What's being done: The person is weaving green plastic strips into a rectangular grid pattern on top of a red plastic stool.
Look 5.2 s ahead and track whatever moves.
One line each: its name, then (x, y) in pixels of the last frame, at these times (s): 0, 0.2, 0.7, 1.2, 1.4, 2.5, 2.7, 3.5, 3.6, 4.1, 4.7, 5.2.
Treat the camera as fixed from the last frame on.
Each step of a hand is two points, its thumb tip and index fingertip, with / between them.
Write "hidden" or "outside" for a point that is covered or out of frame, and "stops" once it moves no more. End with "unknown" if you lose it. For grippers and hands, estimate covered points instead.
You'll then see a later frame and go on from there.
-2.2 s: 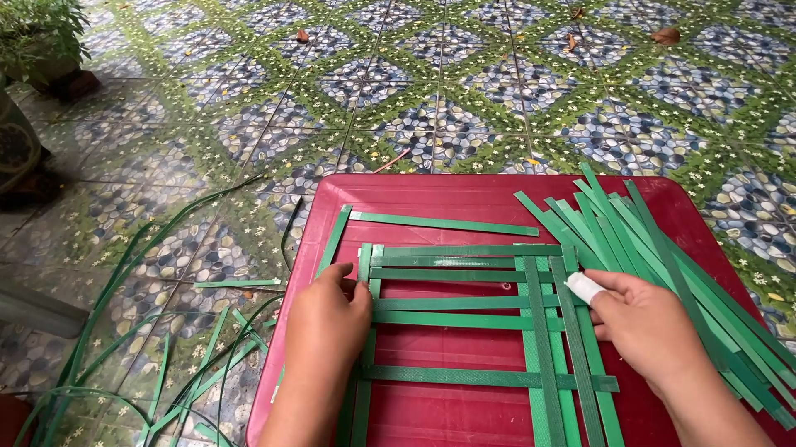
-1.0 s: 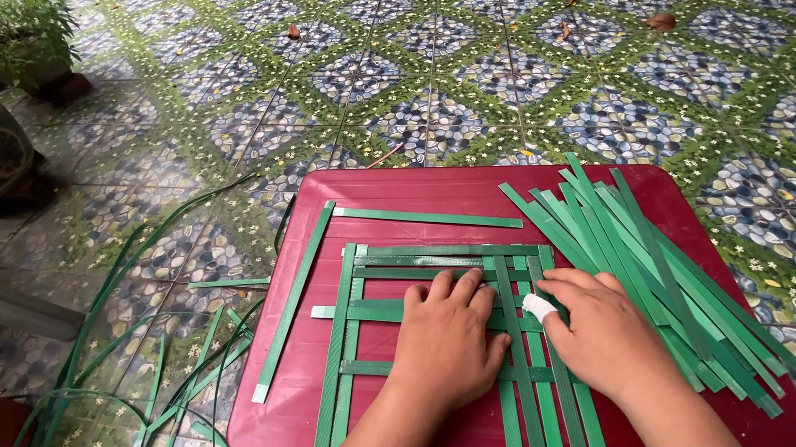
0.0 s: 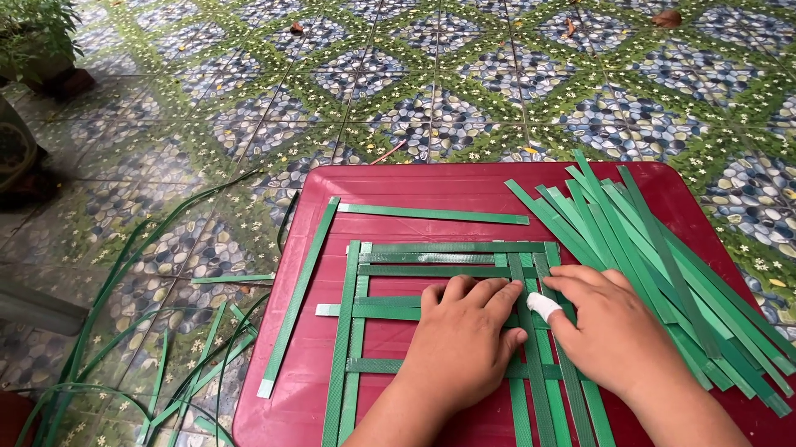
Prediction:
left hand: (523, 330)/(518, 285) (493, 335)/(492, 287) (488, 346)/(462, 295) (490, 345)/(462, 292) (497, 348)/(461, 287) (499, 344)/(459, 288) (498, 344)/(459, 287) (514, 383)/(478, 312) (517, 385)/(486, 312) (504, 367)/(465, 307) (504, 364)/(467, 305) (501, 361)/(469, 304)
right hand: (559, 311)/(546, 282) (565, 309)/(549, 284) (554, 344)/(542, 328) (548, 351)/(540, 325) (548, 350)/(538, 325) (594, 325)/(573, 318) (591, 326)/(569, 307) (597, 321)/(573, 301) (594, 323)/(574, 303) (594, 305)/(582, 301) (593, 305)/(579, 301) (597, 297)/(584, 292)

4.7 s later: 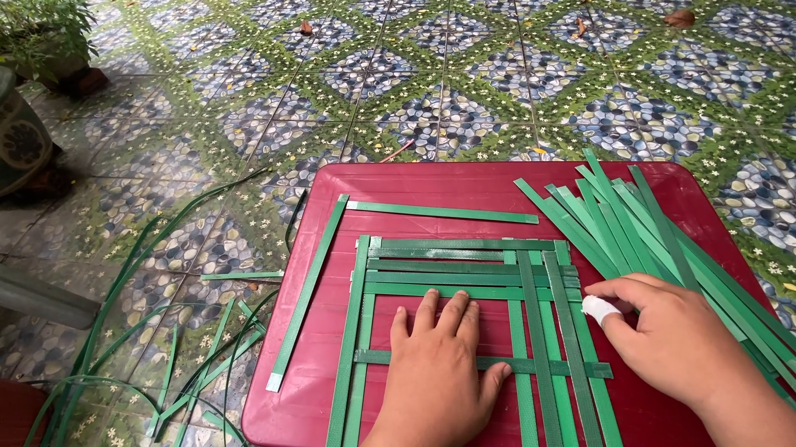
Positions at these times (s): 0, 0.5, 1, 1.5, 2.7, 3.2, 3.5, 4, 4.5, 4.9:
left hand: (512, 362)/(475, 302) (509, 359)/(478, 302) (511, 360)/(479, 301) (511, 361)/(481, 301) (462, 323)/(470, 325) (483, 336)/(482, 326) (501, 356)/(498, 320) (533, 390)/(506, 314) (534, 403)/(514, 321) (532, 414)/(515, 334)
right hand: (604, 304)/(589, 300) (608, 296)/(594, 291) (603, 312)/(580, 265) (603, 316)/(580, 261) (594, 387)/(600, 370) (591, 385)/(589, 362) (592, 385)/(589, 364) (589, 376)/(571, 310) (583, 380)/(570, 305) (582, 379)/(572, 305)

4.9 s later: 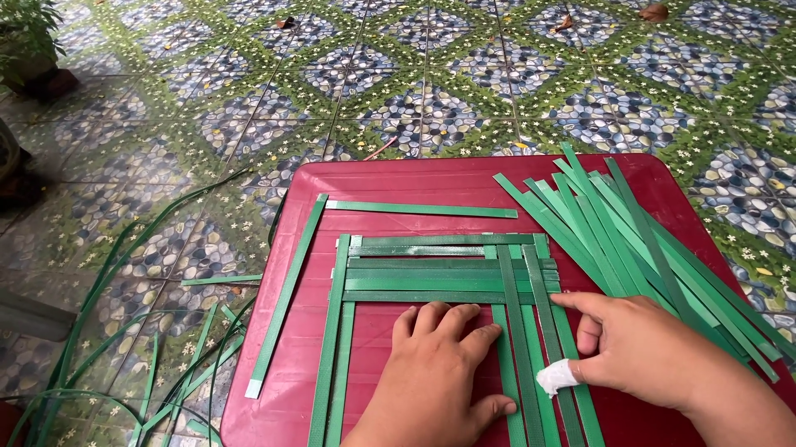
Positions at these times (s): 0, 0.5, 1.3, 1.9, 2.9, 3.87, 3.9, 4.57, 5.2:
green plastic strip: hidden hidden hidden hidden (622, 279) (640, 279) (634, 279) (503, 318) (463, 314)
left hand: (514, 411)/(496, 331) (517, 390)/(495, 318) (513, 388)/(498, 331) (512, 386)/(495, 331) (502, 365)/(490, 321) (499, 364)/(488, 321) (498, 364)/(489, 320) (514, 361)/(508, 352) (463, 334)/(459, 341)
right hand: (562, 373)/(552, 299) (566, 353)/(563, 299) (544, 358)/(508, 328) (540, 359)/(510, 329) (636, 303)/(631, 281) (642, 280)/(633, 280) (640, 276)/(631, 276) (517, 325)/(507, 312) (558, 298)/(544, 283)

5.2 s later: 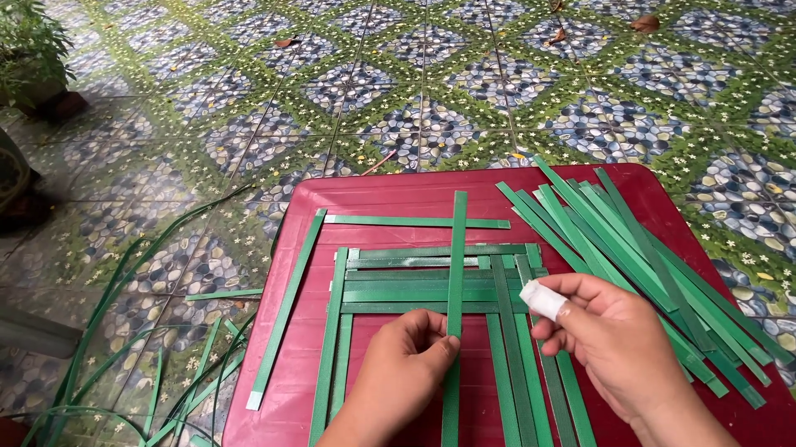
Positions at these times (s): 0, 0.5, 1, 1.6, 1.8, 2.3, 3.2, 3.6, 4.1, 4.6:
green plastic strip: (454, 320) (453, 326) (451, 338) (465, 363) (465, 362) (470, 351) stops
left hand: (454, 340)/(450, 346) (452, 341)/(450, 347) (452, 345)/(453, 339) (474, 387)/(460, 343) (470, 368)/(458, 330) (477, 365)/(469, 344) (480, 368)/(472, 347) stops
right hand: (544, 302)/(531, 289) (558, 294)/(544, 278) (563, 289)/(552, 271) stops

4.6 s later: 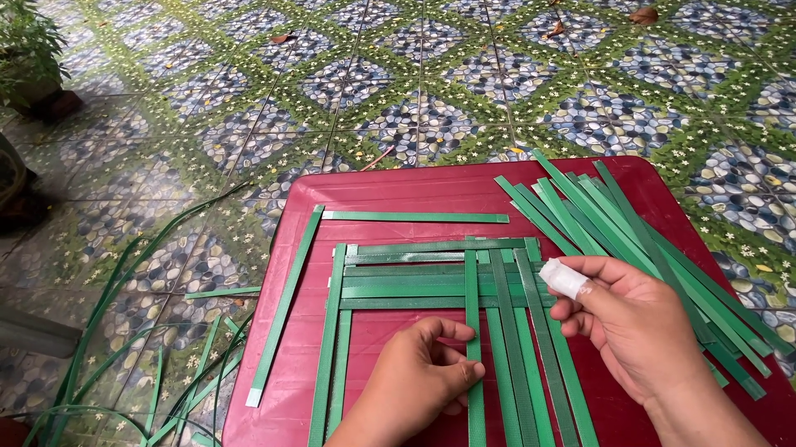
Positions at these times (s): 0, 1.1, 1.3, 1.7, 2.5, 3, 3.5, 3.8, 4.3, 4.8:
woven green strip grid: (439, 337) (439, 337) (439, 337) (439, 337) (439, 337) (445, 392) (444, 381) (441, 380) (442, 384) (442, 389)
left hand: (482, 365)/(471, 340) (491, 389)/(474, 329) (492, 391)/(477, 329) (499, 403)/(481, 334) (507, 432)/(500, 385) outside outside outside outside/(514, 438) outside/(511, 445)
right hand: (562, 282)/(550, 266) (562, 281)/(550, 267) (560, 283)/(550, 267) (558, 284)/(549, 267) (617, 340)/(593, 322) outside/(643, 439) outside/(634, 432) outside/(628, 434) outside/(607, 439) outside

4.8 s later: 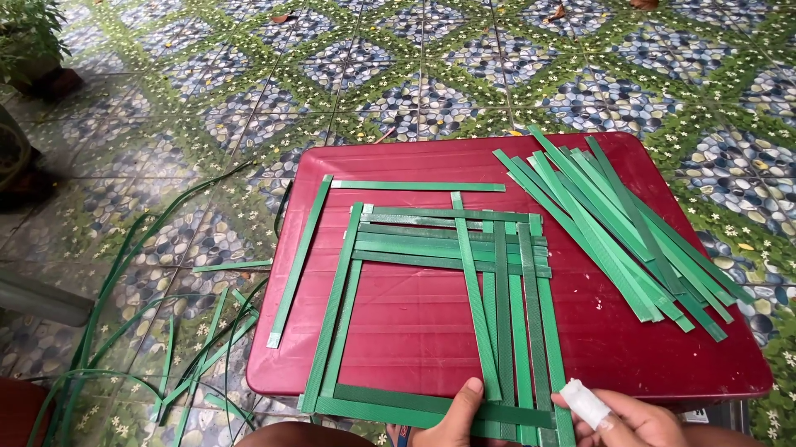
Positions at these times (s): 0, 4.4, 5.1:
woven green strip grid: (443, 310) (430, 321) (433, 311)
green plastic strip: (474, 294) (466, 319) (477, 308)
left hand: (544, 396)/(500, 367) (496, 421)/(497, 437) (507, 312)/(479, 255)
right hand: (596, 429)/(569, 384) (601, 389)/(573, 352) (519, 352)/(530, 288)

